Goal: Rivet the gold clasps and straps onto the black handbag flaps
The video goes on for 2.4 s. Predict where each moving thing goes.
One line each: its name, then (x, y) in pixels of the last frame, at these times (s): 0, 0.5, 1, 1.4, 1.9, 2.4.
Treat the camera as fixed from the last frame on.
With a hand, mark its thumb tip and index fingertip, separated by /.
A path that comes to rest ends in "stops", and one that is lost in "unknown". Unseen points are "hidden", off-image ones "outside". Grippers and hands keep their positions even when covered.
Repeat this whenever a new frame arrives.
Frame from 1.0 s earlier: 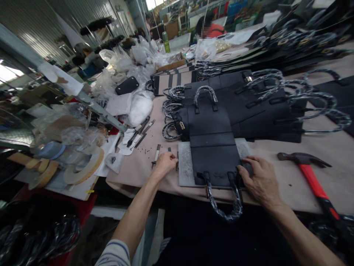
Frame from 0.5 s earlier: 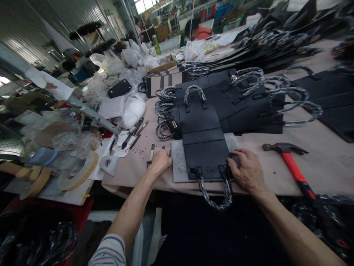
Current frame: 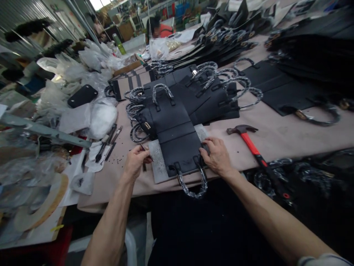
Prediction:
red and black claw hammer: (258, 156) (258, 156) (258, 156) (258, 156) (259, 157) (261, 171)
small metal punch tool: (144, 150) (179, 154) (181, 156) (181, 157) (183, 160) (186, 161)
left hand: (151, 152)/(149, 151) (182, 155)/(182, 156) (182, 156)/(183, 156) (182, 156)/(184, 157) (185, 161)/(188, 161) (187, 162)/(190, 161)
right hand: (201, 148)/(202, 144) (202, 149)/(202, 144) (202, 149)/(202, 144) (202, 149)/(202, 144) (232, 146)/(235, 140) (241, 145)/(244, 152)

